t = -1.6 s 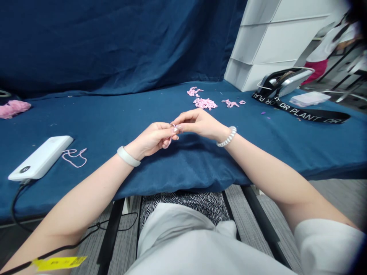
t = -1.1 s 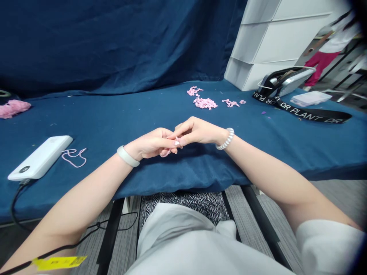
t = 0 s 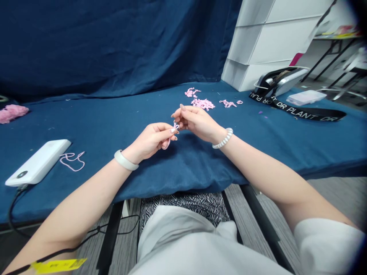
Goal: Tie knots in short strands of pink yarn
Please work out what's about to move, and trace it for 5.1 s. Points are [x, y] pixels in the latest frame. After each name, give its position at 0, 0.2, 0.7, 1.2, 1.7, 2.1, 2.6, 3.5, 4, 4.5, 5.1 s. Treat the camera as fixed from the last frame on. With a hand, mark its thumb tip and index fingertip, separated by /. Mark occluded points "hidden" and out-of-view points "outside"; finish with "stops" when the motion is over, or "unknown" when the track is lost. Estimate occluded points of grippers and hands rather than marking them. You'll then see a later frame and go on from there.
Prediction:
short pink yarn strand: [175, 127] [175, 126] [173, 130] [173, 131] [171, 126] [173, 125] [174, 130] [175, 135] [176, 136] [174, 135] [175, 124]
left hand: [179, 132]/[174, 135] [180, 130]/[176, 134] [181, 132]/[176, 137] [180, 131]/[175, 136] [178, 128]/[173, 133] [178, 129]/[174, 135] [182, 133]/[177, 139] [182, 139]/[178, 142] [180, 136]/[182, 138] [179, 133]/[177, 138] [176, 127]/[178, 128]
right hand: [177, 107]/[174, 118] [174, 124]/[177, 125] [171, 126]/[177, 129] [171, 123]/[177, 128] [170, 125]/[178, 132] [173, 123]/[179, 131] [174, 124]/[179, 132] [173, 139]/[168, 139] [173, 127]/[174, 129] [172, 124]/[173, 126] [176, 112]/[178, 116]

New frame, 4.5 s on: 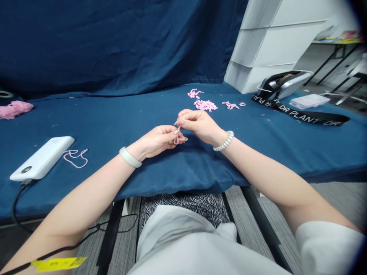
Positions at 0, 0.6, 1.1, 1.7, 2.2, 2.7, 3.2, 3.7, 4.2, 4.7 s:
short pink yarn strand: [178, 134] [179, 123] [183, 125] [180, 130] [173, 120] [172, 120] [175, 124] [176, 130] [177, 131] [179, 135]
left hand: [183, 133]/[180, 138] [180, 127]/[181, 128] [179, 136]/[181, 136] [181, 133]/[181, 132] [176, 121]/[174, 122] [171, 117]/[169, 114] [176, 121]/[168, 122] [183, 134]/[175, 131] [181, 132]/[178, 131] [184, 135]/[177, 133]
right hand: [176, 123]/[177, 126] [180, 112]/[181, 116] [180, 112]/[182, 118] [174, 122]/[177, 126] [175, 119]/[175, 121] [174, 118]/[175, 124] [176, 117]/[177, 120] [174, 128]/[175, 129] [176, 128]/[177, 129] [176, 131]/[177, 132]

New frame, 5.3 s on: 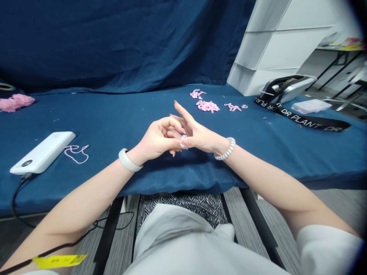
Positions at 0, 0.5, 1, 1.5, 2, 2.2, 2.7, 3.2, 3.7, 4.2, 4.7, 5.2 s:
short pink yarn strand: [183, 140] [182, 126] [181, 131] [179, 126] [177, 124] [176, 124] [175, 122] [179, 129] [180, 134] [181, 135] [179, 127] [180, 127]
left hand: [189, 143]/[181, 133] [183, 127]/[177, 130] [184, 129]/[176, 129] [183, 122]/[174, 124] [181, 122]/[175, 124] [180, 121]/[175, 123] [179, 119]/[173, 121] [184, 128]/[175, 130] [186, 135]/[178, 135] [186, 135]/[178, 135] [183, 125]/[174, 128] [184, 126]/[176, 128]
right hand: [178, 145]/[173, 102] [189, 116]/[178, 112] [173, 122]/[182, 135] [179, 118]/[183, 126] [179, 124]/[180, 129] [178, 126]/[180, 130] [180, 128]/[176, 130] [182, 132]/[180, 132] [182, 137]/[180, 137] [185, 136]/[181, 139] [178, 133]/[179, 126] [180, 125]/[183, 129]

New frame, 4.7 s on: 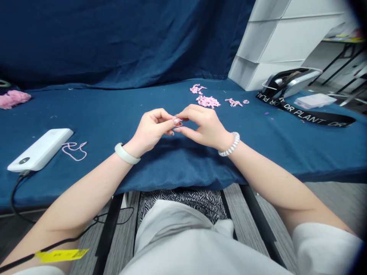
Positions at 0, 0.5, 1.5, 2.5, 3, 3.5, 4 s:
right hand: [177, 129]/[177, 122] [178, 120]/[182, 124] [182, 119]/[181, 122] [183, 119]/[180, 122] [185, 120]/[184, 123] [185, 120]/[182, 121] [176, 117]/[181, 122]

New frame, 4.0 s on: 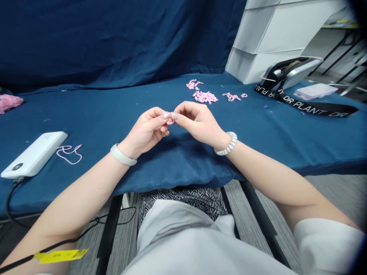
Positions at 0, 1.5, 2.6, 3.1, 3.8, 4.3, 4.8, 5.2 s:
short pink yarn strand: [170, 119] [168, 118] [173, 128] [174, 135] [174, 134] [175, 122] [178, 120] [179, 118]
left hand: [173, 116]/[166, 120] [173, 115]/[163, 118] [177, 128]/[172, 129] [169, 114]/[169, 120] [172, 123]/[171, 125] [177, 124]/[175, 121] stops
right hand: [169, 115]/[175, 120] [173, 122]/[171, 125] [178, 130]/[175, 131] [179, 137]/[176, 137] [176, 134]/[178, 139] [173, 121]/[178, 125] [174, 122]/[178, 124] [176, 120]/[179, 121]

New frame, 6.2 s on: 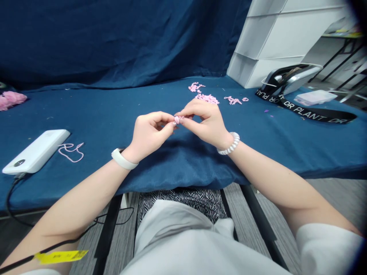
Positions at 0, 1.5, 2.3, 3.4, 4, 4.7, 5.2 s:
short pink yarn strand: [178, 120] [176, 121] [175, 121] [175, 119] [177, 114] [199, 86] hidden
left hand: [180, 122]/[178, 123] [179, 121]/[175, 123] [175, 113]/[172, 121] [170, 112]/[170, 120] [170, 115]/[170, 118] [173, 123]/[175, 124] [174, 126]/[177, 126]
right hand: [177, 119]/[176, 121] [174, 118]/[179, 125] [175, 119]/[179, 128] [177, 114]/[182, 124] [181, 109]/[185, 118] [200, 84]/[202, 87] [201, 76]/[202, 83]

